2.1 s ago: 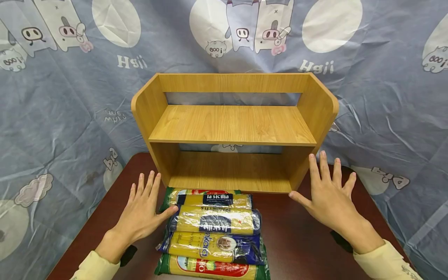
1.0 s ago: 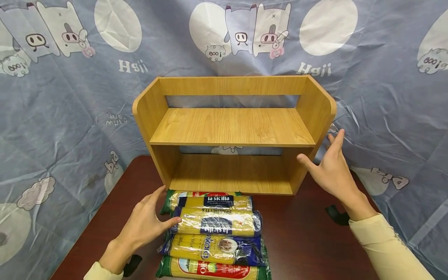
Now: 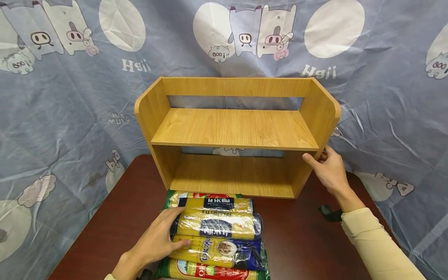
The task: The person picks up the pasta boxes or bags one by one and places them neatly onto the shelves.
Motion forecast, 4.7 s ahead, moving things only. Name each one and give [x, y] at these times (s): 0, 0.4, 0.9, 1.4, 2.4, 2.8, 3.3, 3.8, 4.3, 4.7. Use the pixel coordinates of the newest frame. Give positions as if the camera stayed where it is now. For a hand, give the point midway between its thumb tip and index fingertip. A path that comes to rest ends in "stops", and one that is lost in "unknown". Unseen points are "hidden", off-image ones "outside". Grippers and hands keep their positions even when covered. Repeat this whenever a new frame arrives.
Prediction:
La Sicilia spaghetti bag with blue ends: [216, 226] [216, 226] [216, 226] [215, 226] [216, 223] [217, 222] [216, 222] [216, 222] [217, 219] [217, 205]
left hand: [193, 224] [196, 225] [199, 221] [203, 222] [201, 222] [202, 222] [200, 225] [200, 225] [200, 224] [199, 214]

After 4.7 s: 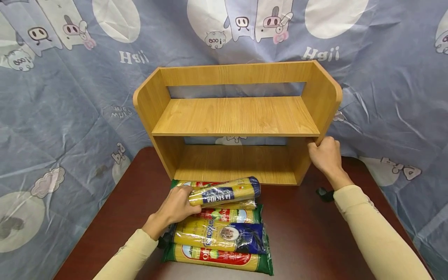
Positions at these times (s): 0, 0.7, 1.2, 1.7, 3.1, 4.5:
La Sicilia spaghetti bag with blue ends: [218, 194] [229, 176] [241, 167] [250, 163] [270, 163] [272, 170]
left hand: [201, 203] [214, 190] [226, 175] [238, 173] [270, 175] [275, 180]

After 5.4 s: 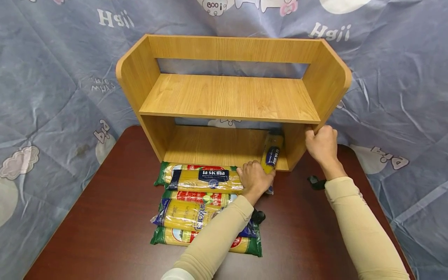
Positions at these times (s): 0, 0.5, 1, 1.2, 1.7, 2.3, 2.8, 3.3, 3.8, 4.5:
left hand: [274, 170] [274, 161] [277, 154] [280, 153] [267, 152] [240, 155] [217, 155] [201, 158] [198, 168] [197, 175]

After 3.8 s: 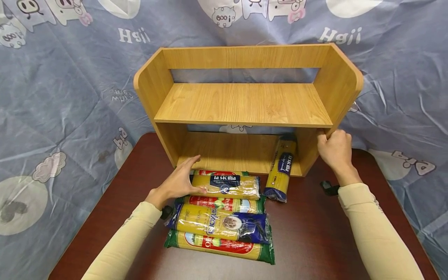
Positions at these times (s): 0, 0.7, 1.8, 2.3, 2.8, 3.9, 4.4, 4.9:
La Sicilia spaghetti bag with navy label: [221, 184] [221, 184] [220, 184] [221, 185] [222, 184] [223, 182] [220, 172] [222, 159]
left hand: [209, 173] [208, 180] [209, 188] [211, 189] [210, 190] [210, 191] [205, 180] [207, 170]

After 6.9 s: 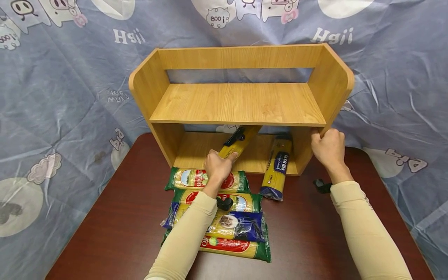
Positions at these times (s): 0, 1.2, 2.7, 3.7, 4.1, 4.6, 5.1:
La Sicilia spaghetti bag with navy label: [236, 144] [242, 148] [252, 153] stops
left hand: [234, 155] [242, 156] [254, 164] [255, 155] [251, 157] [239, 152] [223, 149]

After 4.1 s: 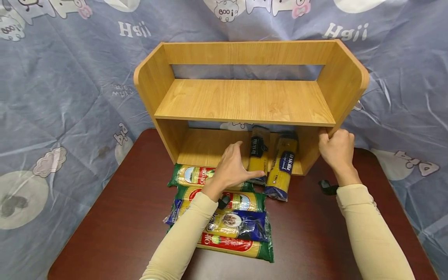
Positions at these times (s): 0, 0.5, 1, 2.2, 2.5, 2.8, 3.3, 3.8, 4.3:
left hand: [257, 156] [244, 151] [228, 147] [191, 164] [190, 169] [188, 171] [190, 173] [192, 177] [190, 183]

